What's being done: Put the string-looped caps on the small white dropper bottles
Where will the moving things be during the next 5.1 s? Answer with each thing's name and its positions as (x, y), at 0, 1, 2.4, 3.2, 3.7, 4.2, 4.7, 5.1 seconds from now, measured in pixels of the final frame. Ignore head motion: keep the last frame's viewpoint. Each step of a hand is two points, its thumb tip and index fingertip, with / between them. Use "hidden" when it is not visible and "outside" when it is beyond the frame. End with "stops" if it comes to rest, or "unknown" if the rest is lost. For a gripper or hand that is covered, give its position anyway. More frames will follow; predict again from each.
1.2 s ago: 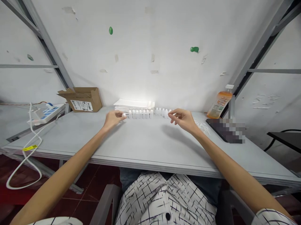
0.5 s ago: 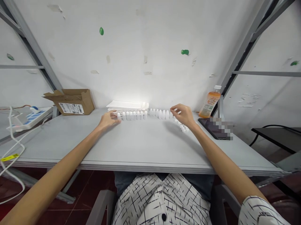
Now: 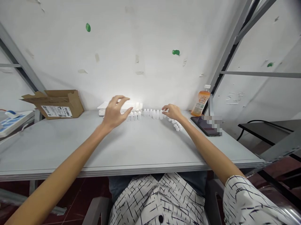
small white dropper bottle: (164, 114) (145, 122) (148, 121) (147, 121) (148, 122) (149, 122) (148, 123) (147, 124)
white string loop: hidden hidden (153, 117) (152, 118) (151, 120) (151, 122) (150, 123) (148, 125)
left hand: (131, 108)/(130, 101) (150, 123)/(152, 118) (152, 120)/(153, 116) (151, 121)/(153, 116) (148, 124)/(153, 117) (148, 122)/(154, 118) (147, 123)/(154, 121) (146, 126)/(151, 120)
right hand: (164, 112)/(162, 111) (168, 111)/(168, 112) (154, 115)/(155, 117) (153, 119)/(152, 114) (152, 122)/(151, 121) (154, 123)/(152, 124) (151, 125)/(150, 126) (148, 126)/(148, 126)

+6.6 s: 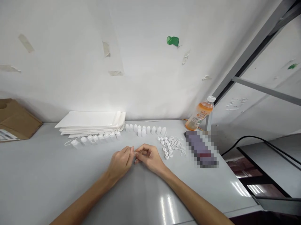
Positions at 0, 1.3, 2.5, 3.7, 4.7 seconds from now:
white string loop: (136, 153) (137, 158) (138, 164) (139, 154) (141, 156)
small white cap: hidden hidden hidden (161, 137) (140, 149)
left hand: (132, 149)/(129, 159) (134, 156)/(131, 159) (133, 153)/(129, 161) (138, 148)/(141, 147) (138, 151)/(140, 146)
right hand: (133, 156)/(136, 154) (136, 161)/(138, 157) (134, 163)/(136, 161) (161, 136)/(160, 135) (141, 151)/(140, 148)

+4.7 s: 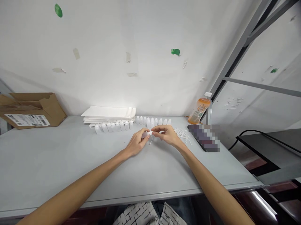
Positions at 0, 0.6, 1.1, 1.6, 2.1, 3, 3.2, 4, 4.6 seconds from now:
left hand: (149, 135)/(150, 133) (149, 137)/(151, 134) (149, 136)/(149, 131) (149, 137)/(150, 128) (149, 138)/(150, 127) (148, 134)/(151, 131) (148, 135)/(150, 131) (151, 136)/(151, 139) (150, 134)/(149, 134)
right hand: (152, 133)/(151, 133) (151, 131)/(158, 139) (150, 132)/(153, 137) (150, 130)/(154, 135) (150, 130)/(155, 139) (152, 130)/(152, 131) (151, 129)/(153, 134) (154, 129)/(159, 136) (157, 124)/(154, 132)

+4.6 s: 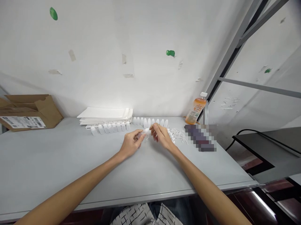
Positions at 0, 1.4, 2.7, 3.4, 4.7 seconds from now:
small white cap: (147, 131) (143, 134) (144, 138) stops
left hand: (146, 134)/(146, 134) (142, 138)/(142, 140) (143, 141)/(145, 143) (143, 141)/(147, 142) (143, 140)/(147, 140)
right hand: (153, 125)/(151, 132) (148, 132)/(148, 129) (148, 134)/(146, 133) (148, 135)/(146, 134) (148, 135)/(146, 137)

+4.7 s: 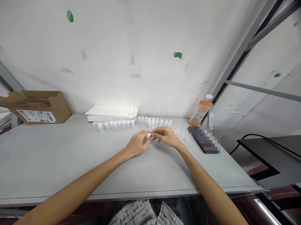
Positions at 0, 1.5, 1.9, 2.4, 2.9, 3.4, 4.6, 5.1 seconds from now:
small white dropper bottle: (147, 137) (128, 122) (128, 123) (136, 123) stops
white string loop: (152, 136) (134, 120) hidden hidden hidden hidden hidden hidden
small white dropper bottle: hidden hidden (151, 123) (152, 123) (144, 132) (145, 133) stops
white string loop: hidden hidden hidden hidden hidden (178, 123) (150, 127) (151, 129)
left hand: (147, 139)/(151, 139) (123, 113)/(129, 111) (125, 114)/(131, 113) (144, 132)/(146, 136) (148, 133)/(147, 131) (146, 135)/(147, 131) (149, 134)/(151, 128) (149, 134)/(151, 129)
right hand: (152, 134)/(150, 136) (140, 120)/(138, 122) (150, 115)/(147, 114) (151, 122)/(149, 121) (148, 128)/(148, 128) (178, 122)/(178, 123) (150, 126)/(150, 129) (151, 128)/(150, 130)

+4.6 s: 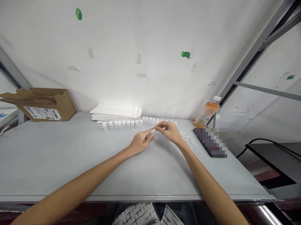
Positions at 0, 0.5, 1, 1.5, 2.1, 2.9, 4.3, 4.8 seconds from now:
left hand: (154, 135)/(155, 129) (154, 135)/(155, 130) (153, 135)/(154, 128) (153, 134)/(153, 129) (153, 135)/(152, 130) (151, 132)/(151, 133) (152, 129)/(151, 130) (153, 130)/(155, 131)
right hand: (155, 127)/(155, 130) (155, 129)/(155, 131) (156, 129)/(155, 130) (157, 130)/(154, 132) (156, 128)/(152, 127) (154, 134)/(151, 133) (152, 129)/(154, 129) (154, 129)/(152, 125)

